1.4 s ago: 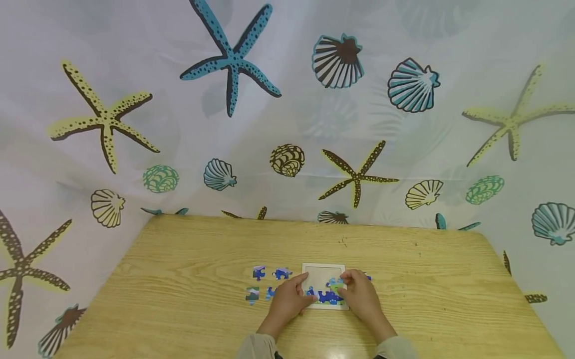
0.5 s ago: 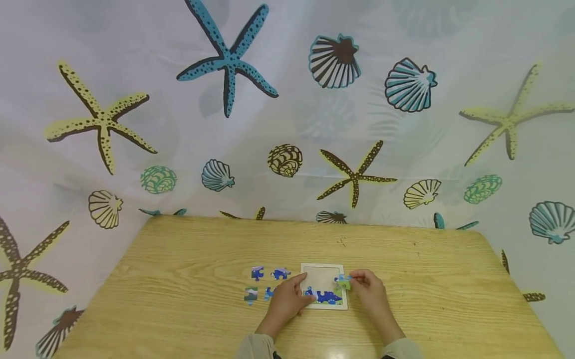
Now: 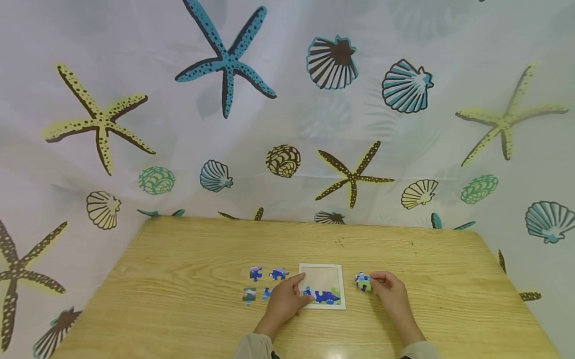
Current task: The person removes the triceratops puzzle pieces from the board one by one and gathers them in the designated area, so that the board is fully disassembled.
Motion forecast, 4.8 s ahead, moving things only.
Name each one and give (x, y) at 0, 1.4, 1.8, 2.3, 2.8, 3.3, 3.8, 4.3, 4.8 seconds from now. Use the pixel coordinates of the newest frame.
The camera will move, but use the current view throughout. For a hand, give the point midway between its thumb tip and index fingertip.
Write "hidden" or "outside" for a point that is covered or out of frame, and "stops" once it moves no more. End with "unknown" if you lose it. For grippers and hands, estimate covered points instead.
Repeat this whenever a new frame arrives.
light blue and green puzzle piece: (364, 282) (379, 283) stops
right hand: (347, 268) (362, 267) (362, 267) (341, 262) (309, 269) (296, 280) stops

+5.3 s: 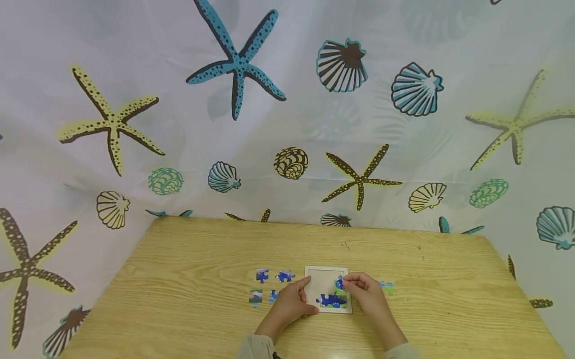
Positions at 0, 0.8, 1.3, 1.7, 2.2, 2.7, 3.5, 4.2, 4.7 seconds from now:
blue and green corner puzzle piece: (341, 286) (402, 289) stops
right hand: (323, 270) (377, 272) (380, 273) (380, 273) (376, 273) (342, 274) (312, 286) stops

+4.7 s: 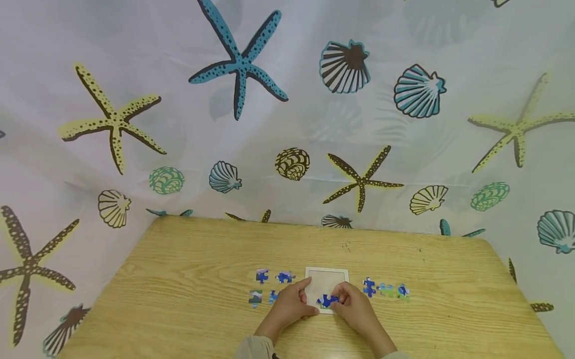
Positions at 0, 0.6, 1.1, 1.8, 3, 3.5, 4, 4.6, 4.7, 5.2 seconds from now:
dark blue edge puzzle piece: (327, 300) (330, 301) (352, 300) (375, 307) stops
right hand: (313, 288) (316, 283) (334, 282) (357, 287) (355, 285) (329, 281) (318, 286) stops

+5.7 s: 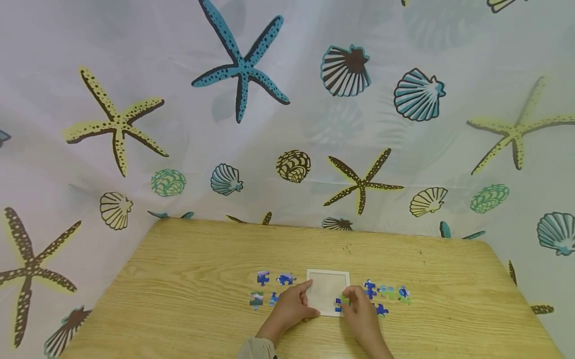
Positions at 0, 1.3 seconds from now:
green and dark blue corner puzzle piece: (342, 304) (398, 309)
right hand: (322, 286) (373, 288)

